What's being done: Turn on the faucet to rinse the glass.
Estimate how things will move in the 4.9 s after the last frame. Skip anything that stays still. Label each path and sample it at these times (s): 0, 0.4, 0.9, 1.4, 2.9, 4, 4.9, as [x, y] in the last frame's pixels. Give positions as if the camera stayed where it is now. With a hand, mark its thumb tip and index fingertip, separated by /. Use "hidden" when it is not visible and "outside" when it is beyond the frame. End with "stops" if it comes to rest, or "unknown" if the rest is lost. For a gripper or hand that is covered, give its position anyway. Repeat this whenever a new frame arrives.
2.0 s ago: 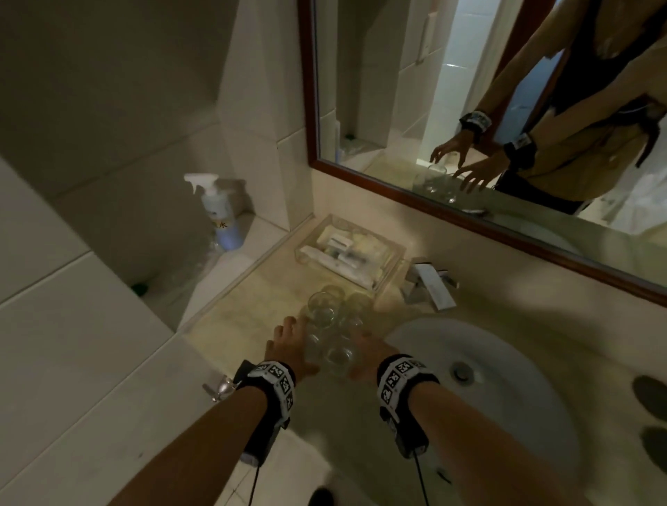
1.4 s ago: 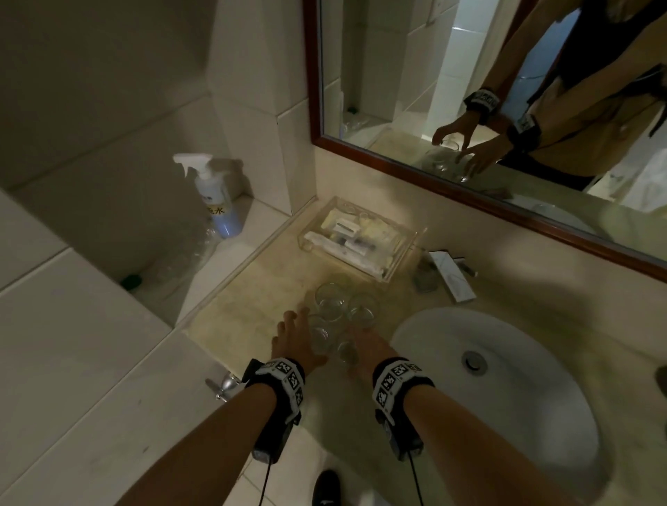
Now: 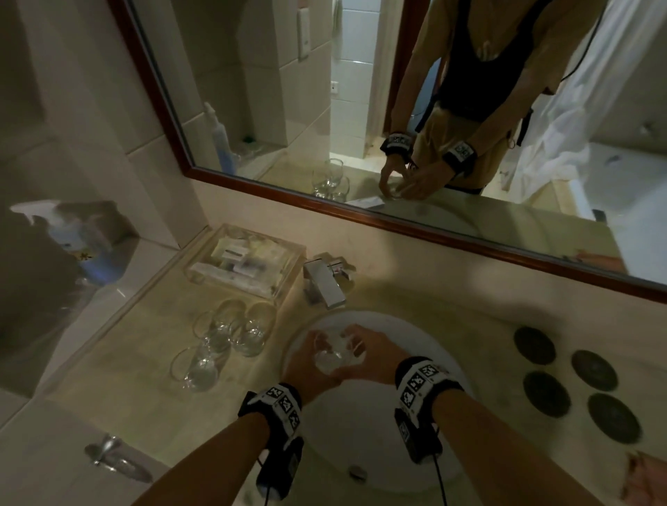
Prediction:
clear drinking glass: [337, 352] [330, 341] [331, 325] [334, 324] [339, 330] [334, 327] [334, 335]
left hand: [351, 374]/[326, 333] [344, 359]/[327, 332] [344, 341]/[329, 317] [349, 339]/[333, 317] [337, 331]/[341, 325] [332, 335]/[328, 337] [325, 324]/[326, 322]
right hand: [332, 370]/[340, 335] [360, 297]/[358, 284] [346, 274]/[347, 283] [350, 273]/[350, 283] [343, 323]/[338, 327] [333, 323]/[336, 324] [337, 328]/[334, 333]

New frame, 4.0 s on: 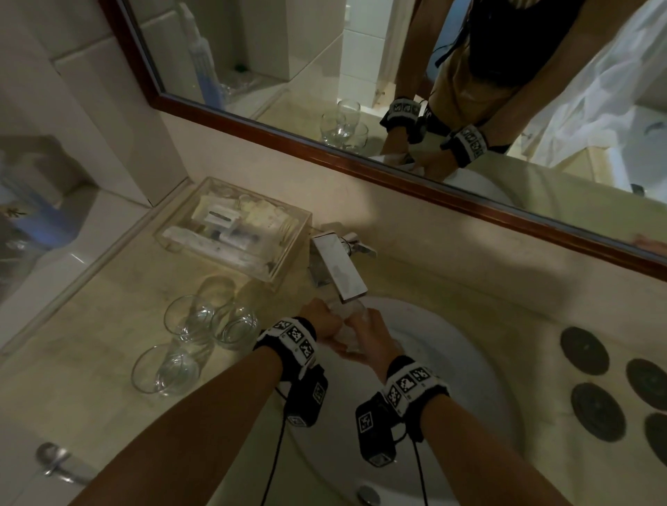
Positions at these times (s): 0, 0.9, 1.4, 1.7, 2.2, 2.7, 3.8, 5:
left hand: [345, 331]/[338, 332] [335, 315]/[335, 311] [336, 322]/[328, 324] [337, 324]/[338, 321] [350, 357]/[338, 308] [340, 325]/[339, 319] [333, 315]/[334, 307] [334, 361]/[323, 344]
right hand: [347, 317]/[349, 317] [351, 322]/[346, 326] [328, 354]/[350, 314] [350, 352]/[366, 308] [352, 359]/[358, 316] [335, 346]/[350, 309] [340, 305]/[344, 299] [377, 306]/[363, 327]

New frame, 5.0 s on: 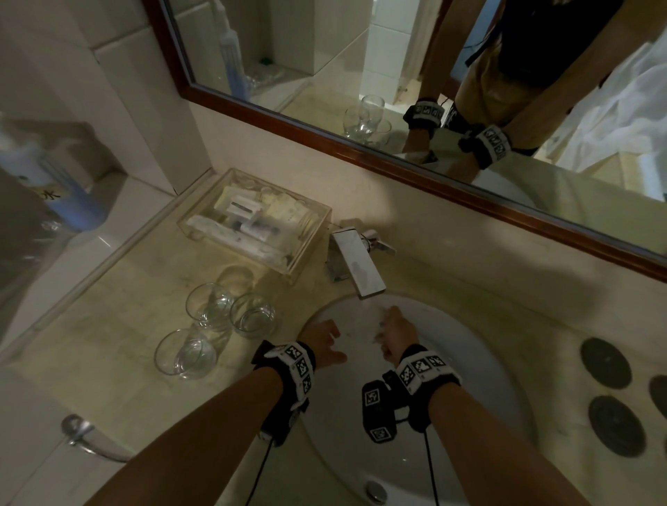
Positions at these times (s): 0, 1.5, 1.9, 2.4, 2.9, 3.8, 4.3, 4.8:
clear drinking glass: [365, 330] [356, 323] [358, 321] [405, 346] [443, 335] [512, 315] [510, 310] [503, 311]
left hand: [347, 356]/[336, 339] [366, 344]/[358, 313] [358, 357]/[355, 324] [348, 335]/[336, 336] [409, 292]/[402, 257] [403, 301]/[401, 266] [399, 299]/[401, 265] [355, 321]/[357, 270]
right hand: [392, 305]/[377, 325] [356, 302]/[356, 310] [345, 337]/[362, 312] [409, 361]/[406, 325] [429, 341]/[435, 306] [482, 306]/[517, 313] [474, 304]/[527, 305] [377, 333]/[384, 324]

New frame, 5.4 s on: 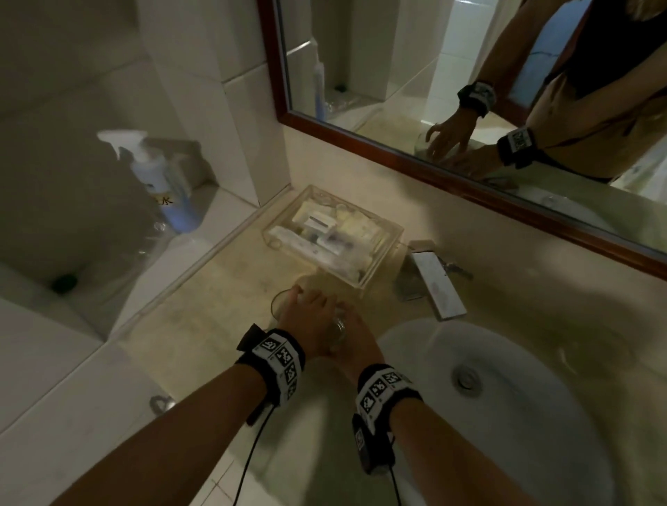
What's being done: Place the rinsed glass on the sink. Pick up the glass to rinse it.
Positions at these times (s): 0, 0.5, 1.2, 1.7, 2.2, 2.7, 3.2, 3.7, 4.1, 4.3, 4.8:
clear drinking glass: [336, 327] [401, 346] [435, 343] [437, 342] [441, 344] [441, 344] [440, 345] [440, 341] [439, 356] [440, 355] [439, 339]
left hand: [337, 346]/[334, 299] [399, 369]/[405, 321] [419, 346]/[417, 340] [419, 334]/[420, 341] [420, 340]/[415, 356] [417, 337]/[417, 345] [420, 347]/[421, 336] [420, 341]/[414, 351] [420, 343]/[421, 350] [426, 344]/[424, 352] [416, 326]/[418, 332]
right hand: [316, 342]/[328, 308] [377, 356]/[395, 329] [420, 365]/[439, 334] [417, 356]/[441, 328] [415, 358]/[445, 328] [411, 357]/[444, 327] [425, 372]/[436, 329] [417, 360]/[441, 331] [430, 378]/[447, 337] [425, 381]/[441, 345] [411, 358]/[438, 327]

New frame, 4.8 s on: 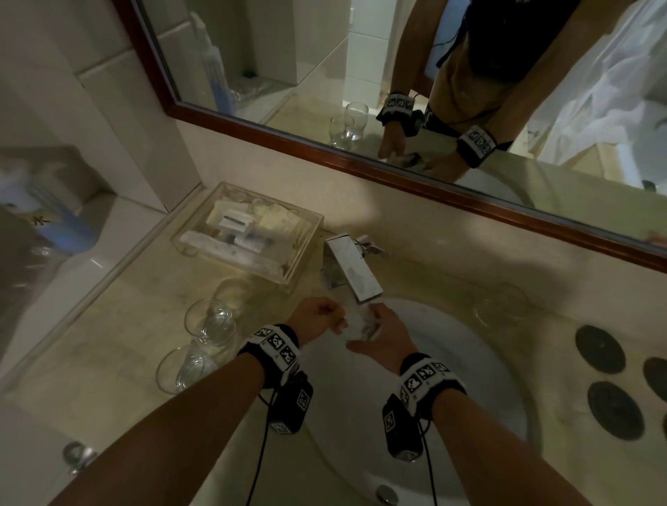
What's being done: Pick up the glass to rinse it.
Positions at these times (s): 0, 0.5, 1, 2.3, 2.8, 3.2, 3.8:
left hand: [341, 313]/[342, 319] [351, 316]/[351, 316] [349, 330]/[349, 334] [346, 347]/[352, 297] [352, 353]/[354, 313] [354, 354]/[350, 317] [361, 357]/[361, 308]
right hand: [339, 346]/[365, 309] [369, 305]/[367, 314] [373, 305]/[369, 316] [369, 307]/[371, 318] [368, 344]/[368, 295] [362, 351]/[358, 306] [361, 356]/[369, 309]

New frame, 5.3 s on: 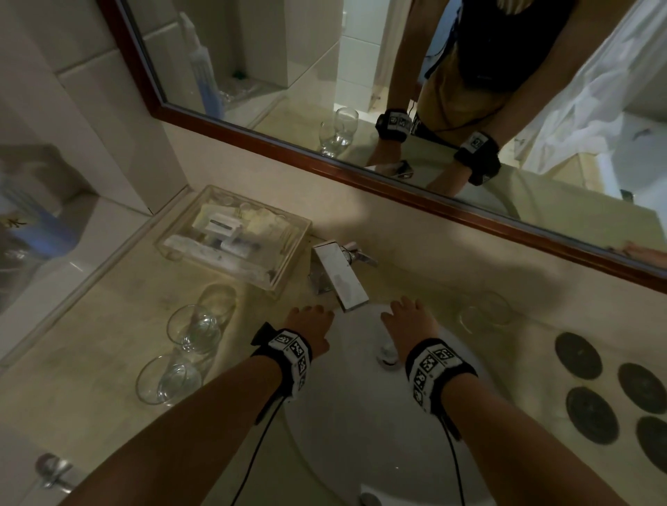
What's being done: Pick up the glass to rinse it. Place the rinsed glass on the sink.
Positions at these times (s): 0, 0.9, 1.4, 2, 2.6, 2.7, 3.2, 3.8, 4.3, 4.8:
clear drinking glass: [392, 347] [428, 289] [439, 293] stops
clear drinking glass: [193, 329] [193, 329] [193, 329] [193, 329] [193, 329] [196, 328] [226, 323] [311, 348] [350, 328] [346, 327]
left hand: [325, 338]/[326, 318] [327, 330]/[326, 320] [328, 332]/[327, 323] [306, 352]/[303, 338] [222, 388]/[226, 384] [237, 388]/[240, 383] [246, 381]/[247, 375] [285, 381]/[280, 369] [298, 359]/[291, 355] [304, 344]/[296, 341]
right hand: [396, 340]/[386, 309] [403, 302]/[425, 294] [418, 303]/[447, 302] [350, 382]/[358, 376] [215, 349]/[196, 298] [210, 355]/[195, 302] [220, 351]/[228, 301] [302, 370]/[317, 324] [333, 350]/[360, 317] [331, 351]/[352, 312]

